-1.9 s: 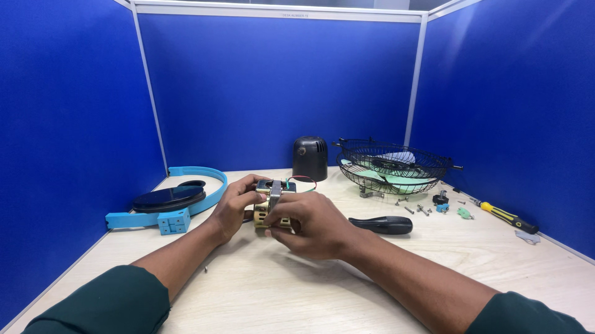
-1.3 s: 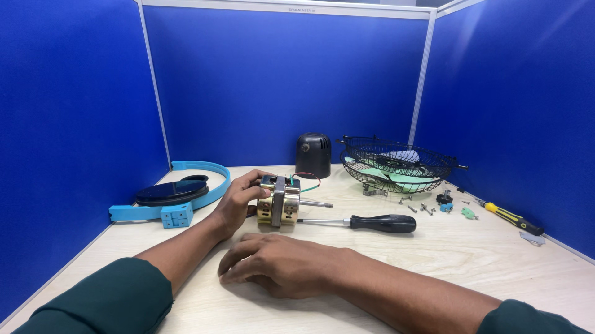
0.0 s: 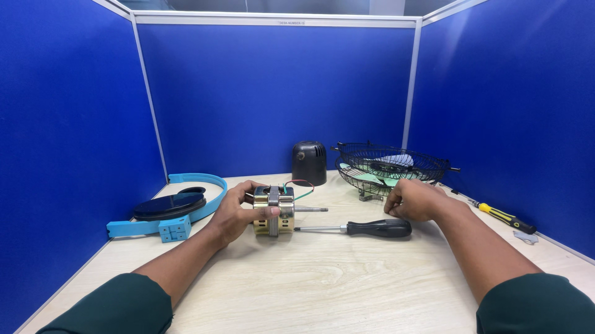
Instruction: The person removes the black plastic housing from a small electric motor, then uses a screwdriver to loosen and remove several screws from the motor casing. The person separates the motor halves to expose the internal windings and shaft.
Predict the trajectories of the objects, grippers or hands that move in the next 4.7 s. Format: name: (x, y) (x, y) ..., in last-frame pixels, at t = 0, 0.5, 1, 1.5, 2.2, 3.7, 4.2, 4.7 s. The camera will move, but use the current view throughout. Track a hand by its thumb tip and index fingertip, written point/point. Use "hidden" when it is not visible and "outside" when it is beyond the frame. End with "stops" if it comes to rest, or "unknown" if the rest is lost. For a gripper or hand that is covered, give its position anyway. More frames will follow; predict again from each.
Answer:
small metal electric motor: (273, 211) (273, 206) (269, 200) (273, 196) (275, 197) (280, 201) stops
black-handled screwdriver: (365, 228) (365, 228) (365, 228) (346, 229) (361, 228) (355, 187) (353, 193) (352, 193)
left hand: (278, 212)/(269, 196) (274, 192)/(262, 189) (256, 174)/(249, 176) (282, 211)/(259, 184) (267, 196)/(258, 175) (269, 194)/(265, 181) (271, 196)/(271, 193) (270, 195)/(268, 194)
right hand: (394, 215)/(387, 211) (344, 210)/(343, 204) (313, 239)/(305, 216) (332, 237)/(326, 220) (375, 237)/(366, 227) (359, 194)/(360, 188) (358, 195)/(359, 192) (357, 198)/(358, 192)

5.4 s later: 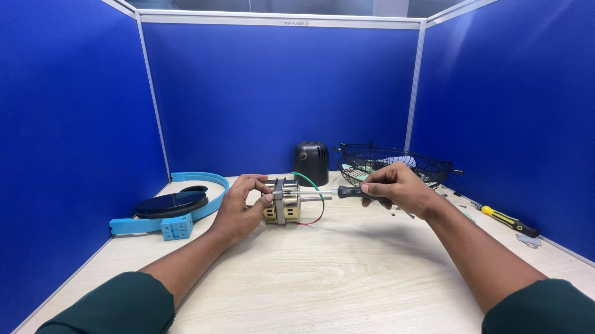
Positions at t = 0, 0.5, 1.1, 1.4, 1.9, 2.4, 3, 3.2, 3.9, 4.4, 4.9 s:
right hand: (362, 187)/(362, 195) (359, 193)/(355, 190) (359, 199)/(362, 200) (358, 211)/(361, 196) (363, 206)/(361, 195) (360, 200)/(357, 190) (352, 201)/(359, 185) (355, 201)/(353, 190) (354, 195)/(361, 182) (354, 203)/(360, 186) (350, 202)/(364, 197)

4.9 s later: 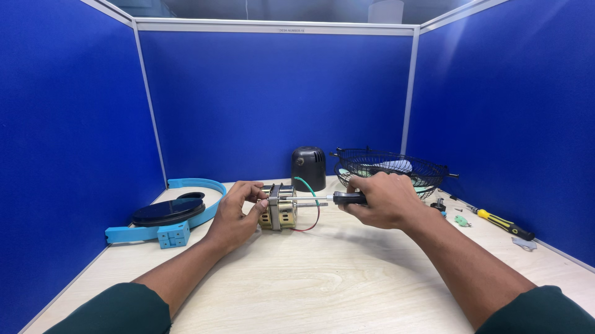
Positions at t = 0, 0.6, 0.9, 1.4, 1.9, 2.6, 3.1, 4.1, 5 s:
right hand: (346, 208)/(360, 202) (355, 212)/(357, 199) (351, 211)/(357, 200) (353, 211)/(359, 201) (351, 210)/(357, 204) (348, 210)/(352, 197) (352, 208)/(355, 200) (352, 204)/(353, 196) (353, 201)/(354, 190)

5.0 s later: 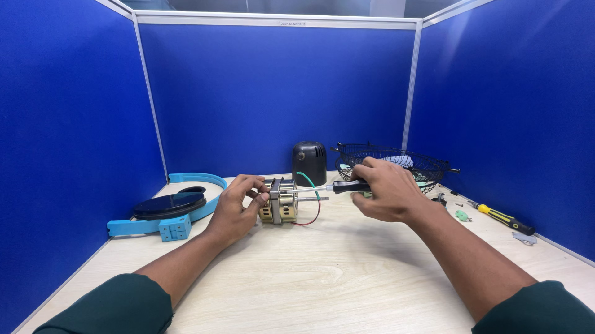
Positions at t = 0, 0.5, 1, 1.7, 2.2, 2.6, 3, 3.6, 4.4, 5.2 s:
right hand: (355, 196)/(356, 185) (349, 204)/(353, 190) stops

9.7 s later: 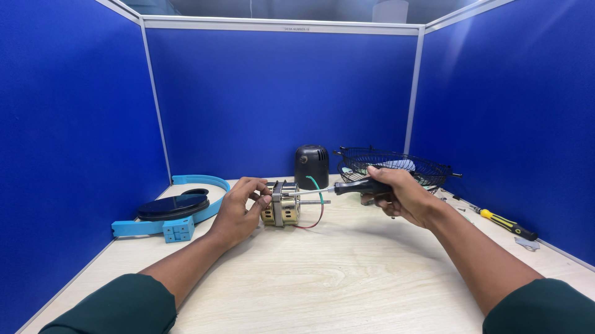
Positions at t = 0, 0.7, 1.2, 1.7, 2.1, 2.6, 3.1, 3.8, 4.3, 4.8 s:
right hand: (371, 172)/(367, 190) (367, 180)/(366, 176) (372, 172)/(368, 181) (367, 185)/(367, 181) (376, 170)/(366, 183) (376, 166)/(365, 182) (375, 174)/(370, 196) (371, 181)/(367, 181) (364, 185)/(361, 185) (368, 188)/(365, 188)

